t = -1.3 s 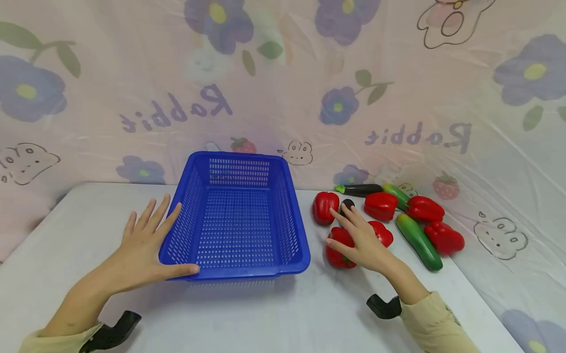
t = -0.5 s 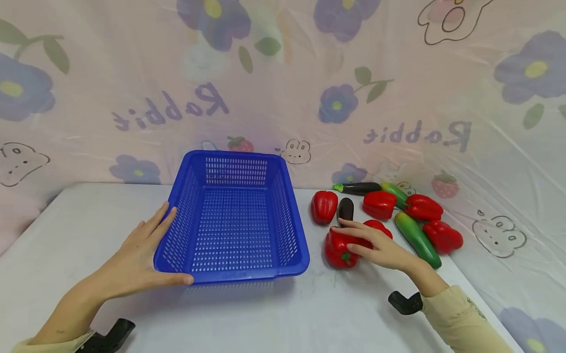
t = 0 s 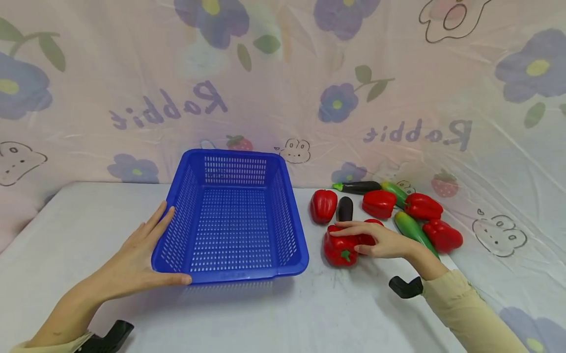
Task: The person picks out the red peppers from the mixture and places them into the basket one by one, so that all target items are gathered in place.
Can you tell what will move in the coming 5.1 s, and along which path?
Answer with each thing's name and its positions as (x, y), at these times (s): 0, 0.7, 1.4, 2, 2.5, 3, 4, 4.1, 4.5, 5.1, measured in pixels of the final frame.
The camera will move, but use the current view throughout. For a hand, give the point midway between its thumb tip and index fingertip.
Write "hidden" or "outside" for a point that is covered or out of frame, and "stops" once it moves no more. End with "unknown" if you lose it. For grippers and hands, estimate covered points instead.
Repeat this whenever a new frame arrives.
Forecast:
red bell pepper: (341, 247) (332, 248) (327, 248) (326, 248) (327, 239) (326, 227) (314, 193) (312, 190) (303, 184) (284, 181)
right hand: (347, 245) (336, 243) (333, 243) (332, 251) (331, 242) (331, 232) (317, 194) (315, 191) (305, 184) (284, 180)

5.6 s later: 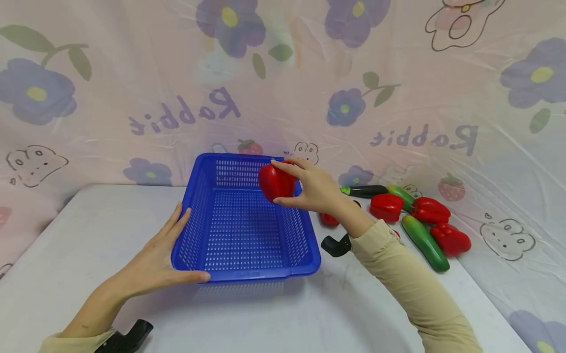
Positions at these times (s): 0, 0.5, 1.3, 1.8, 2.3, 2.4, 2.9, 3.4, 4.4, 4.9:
red bell pepper: (277, 182) (259, 171) (237, 168) (231, 170) (227, 177) (225, 179) (223, 188) stops
right hand: (276, 181) (256, 169) (234, 164) (228, 168) (224, 175) (221, 177) (218, 187) (218, 187) (222, 182) (230, 174)

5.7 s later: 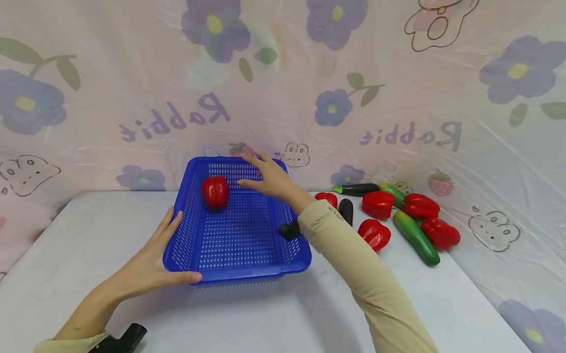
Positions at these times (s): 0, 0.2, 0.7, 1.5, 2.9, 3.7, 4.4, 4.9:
right hand: (241, 169) (248, 168) (268, 167) (290, 175) (315, 197) (319, 206) (321, 208) (320, 201)

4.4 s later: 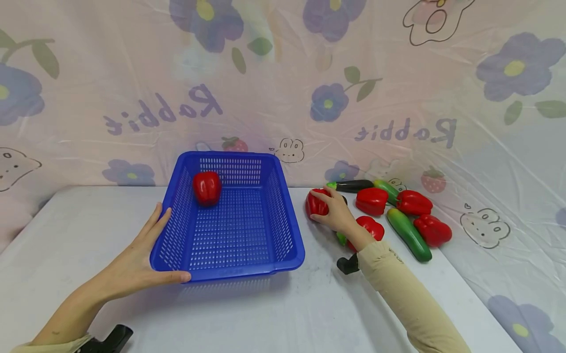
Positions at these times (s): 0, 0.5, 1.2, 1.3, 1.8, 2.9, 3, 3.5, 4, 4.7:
red bell pepper: (318, 204) (317, 197) (312, 184) (310, 182) (304, 170) (281, 154) (277, 153) (263, 156) (247, 161) (243, 173)
right hand: (315, 205) (314, 198) (310, 184) (308, 182) (302, 171) (278, 154) (274, 153) (259, 155) (241, 161) (238, 173)

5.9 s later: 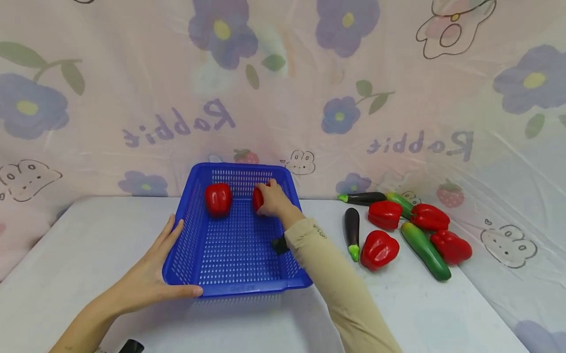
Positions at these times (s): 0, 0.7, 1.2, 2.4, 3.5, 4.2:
right hand: (258, 198) (261, 188) (263, 188) (291, 188) (330, 201) (353, 214)

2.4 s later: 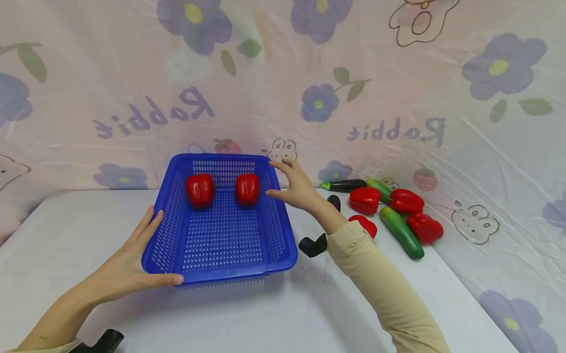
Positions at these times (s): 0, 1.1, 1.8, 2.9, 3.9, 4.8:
red bell pepper: (363, 227) (363, 227) (363, 227) (363, 227) (352, 227) (349, 210)
right hand: (271, 177) (311, 189) (333, 201) (354, 225) (350, 232) (349, 215)

